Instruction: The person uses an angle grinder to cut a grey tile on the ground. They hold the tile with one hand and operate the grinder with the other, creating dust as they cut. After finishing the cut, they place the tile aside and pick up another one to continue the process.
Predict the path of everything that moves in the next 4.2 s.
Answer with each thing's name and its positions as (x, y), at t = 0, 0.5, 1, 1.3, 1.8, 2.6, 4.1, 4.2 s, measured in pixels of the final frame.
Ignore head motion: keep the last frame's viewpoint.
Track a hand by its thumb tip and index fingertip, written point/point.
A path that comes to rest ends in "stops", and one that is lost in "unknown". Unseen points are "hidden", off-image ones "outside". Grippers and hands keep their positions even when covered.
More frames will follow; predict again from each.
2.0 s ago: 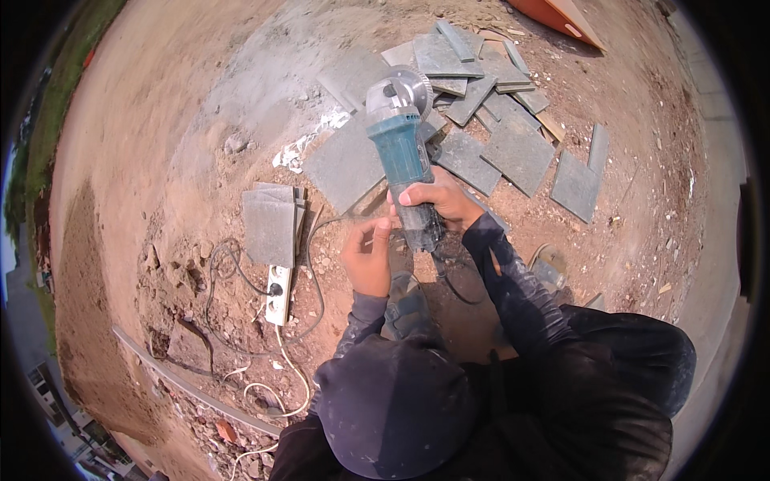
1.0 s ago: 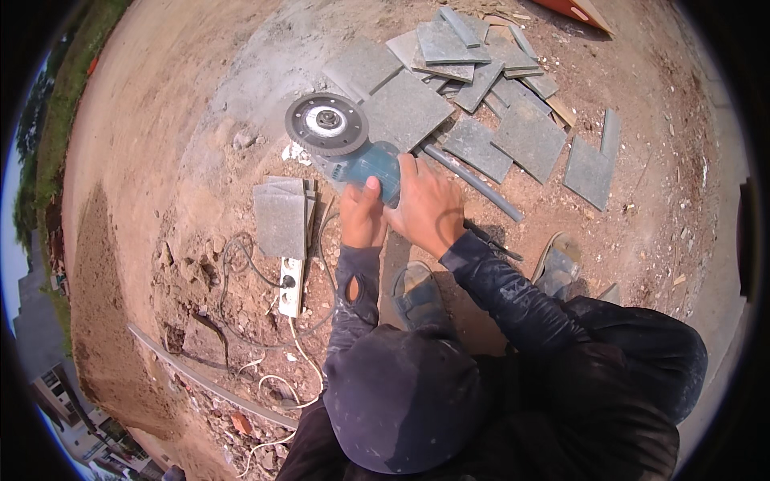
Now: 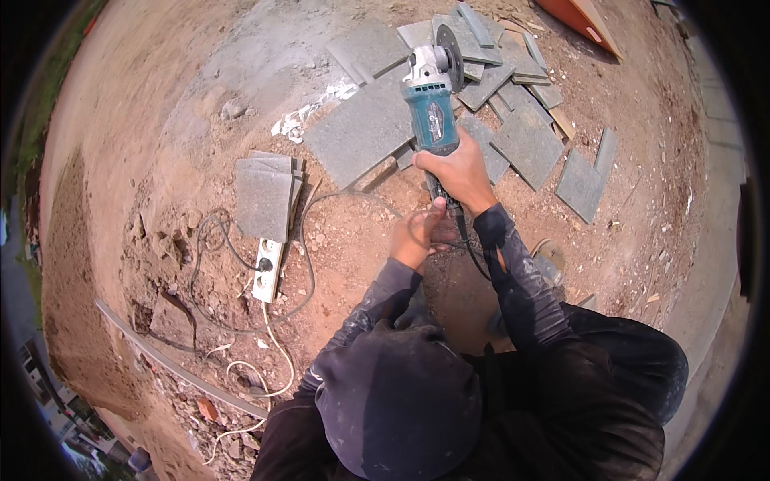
teal angle grinder: (434, 124) (433, 120) (414, 124) (381, 118) (343, 111) stops
left hand: (440, 197)/(446, 216) (437, 198)/(449, 216) (433, 201)/(431, 185) (410, 194)/(407, 178) (343, 162)/(297, 139) (352, 157)/(290, 140) stops
right hand: (420, 157)/(434, 143) (421, 153)/(437, 138) (405, 163)/(419, 146) (384, 166)/(407, 128) (352, 156)/(374, 128) (352, 144)/(374, 121) stops

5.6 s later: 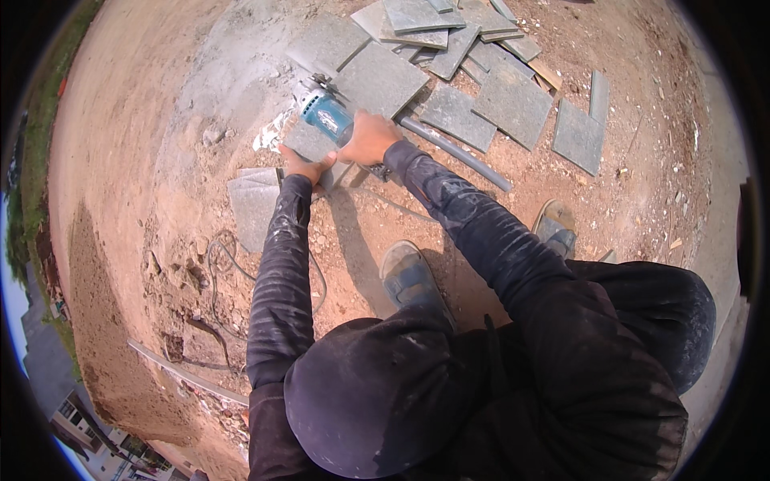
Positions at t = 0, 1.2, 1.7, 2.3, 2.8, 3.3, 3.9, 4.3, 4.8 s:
teal angle grinder: (328, 117) (338, 125) (345, 129) (355, 136) (363, 144) (372, 152) stops
right hand: (337, 161)/(364, 124) (356, 166)/(376, 134) (365, 170)/(384, 138) (376, 179)/(392, 149) (382, 188)/(400, 153) (394, 199)/(409, 165) (400, 205)/(416, 168) (400, 205)/(415, 172) (395, 200)/(412, 167)

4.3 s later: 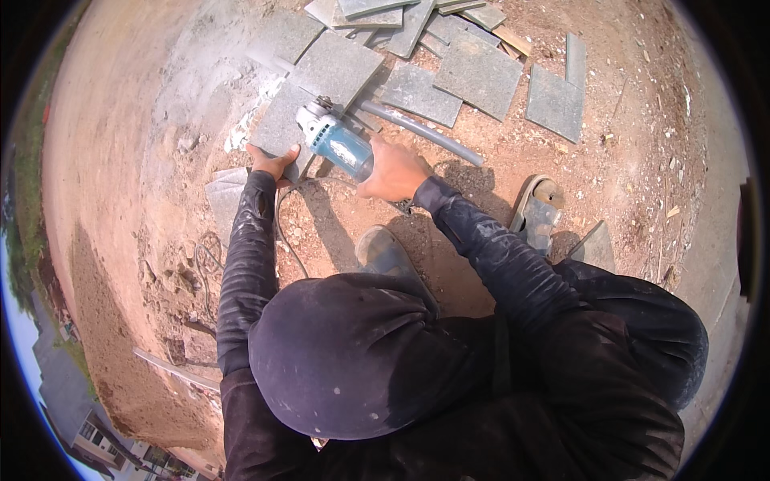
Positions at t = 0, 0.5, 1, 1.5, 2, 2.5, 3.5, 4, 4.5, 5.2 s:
teal angle grinder: (339, 144) (336, 140) (329, 135) (320, 130) (309, 121) (297, 113) (289, 106) (290, 107) (293, 111) (303, 116)
right hand: (365, 190)/(381, 155) (360, 186)/(377, 150) (357, 179)/(371, 139) (346, 171)/(364, 135) (333, 162)/(351, 126) (323, 153)/(341, 122) (310, 147)/(326, 116) (311, 148)/(328, 114) (314, 149)/(333, 118) (325, 158)/(343, 123)

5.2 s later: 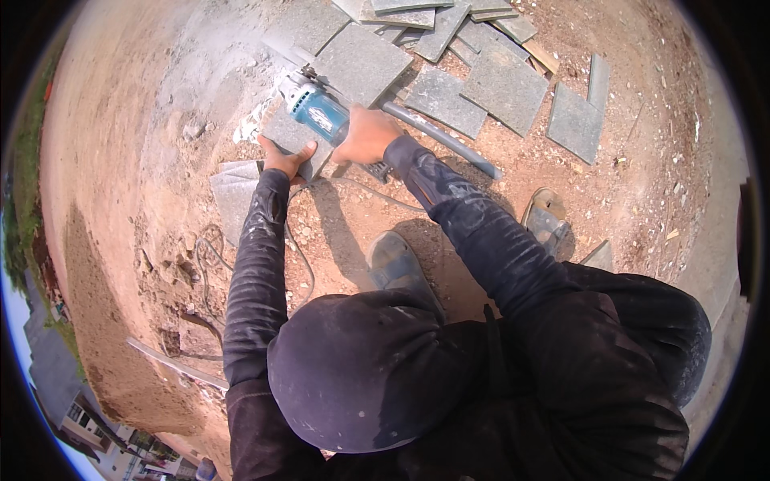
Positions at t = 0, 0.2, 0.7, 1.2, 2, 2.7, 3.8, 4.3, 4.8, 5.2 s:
teal angle grinder: (321, 113) (325, 116) (334, 123) (343, 129) (354, 137) (362, 143) (366, 145) (366, 145) (361, 140) (354, 135)
right hand: (343, 159)/(362, 123) (346, 162)/(365, 124) (357, 168)/(375, 135) (366, 175)/(384, 137) (379, 186)/(395, 144) (385, 190)/(401, 145) (387, 187)/(397, 148) (389, 188)/(399, 149) (385, 187)/(400, 147) (380, 183)/(396, 145)

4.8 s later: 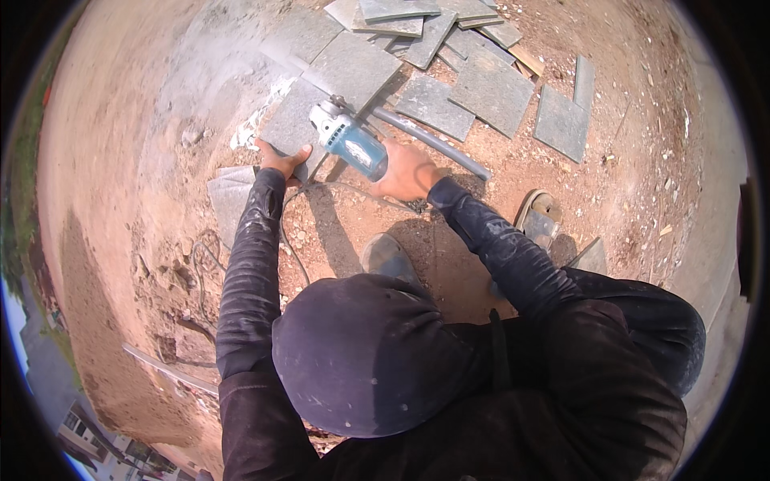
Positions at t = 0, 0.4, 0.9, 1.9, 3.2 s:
teal angle grinder: (355, 144) (348, 140) (340, 134) (322, 120) (304, 107)
right hand: (378, 190)/(393, 152) (373, 185)/(388, 149) (364, 179)/(378, 143) (347, 162)/(361, 131) (326, 147)/(341, 122)

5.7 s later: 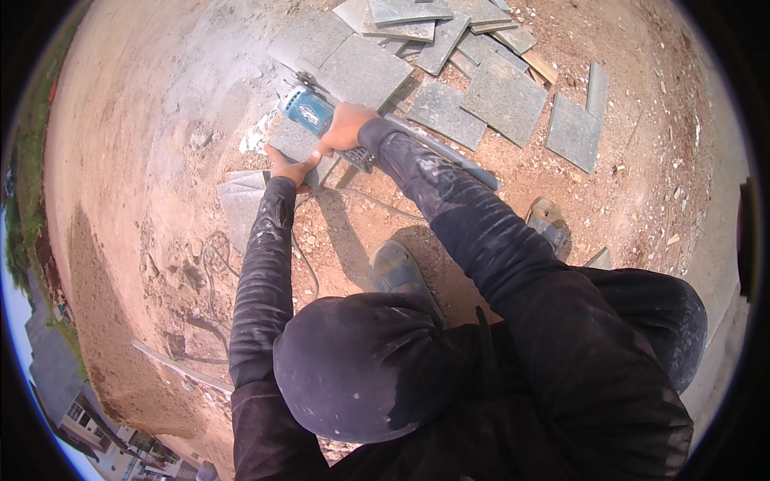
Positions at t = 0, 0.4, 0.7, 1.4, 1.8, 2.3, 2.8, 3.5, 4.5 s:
teal angle grinder: (309, 111) (312, 114) (313, 115) (318, 119) (321, 122) (324, 124) (328, 126) (334, 130) (342, 137)
right hand: (332, 153)/(346, 135) (335, 156)/(350, 135) (337, 158)/(351, 137) (341, 162)/(356, 142) (345, 165)/(359, 145) (347, 170)/(362, 147) (352, 172)/(367, 150) (357, 176)/(372, 155) (364, 185)/(379, 157)

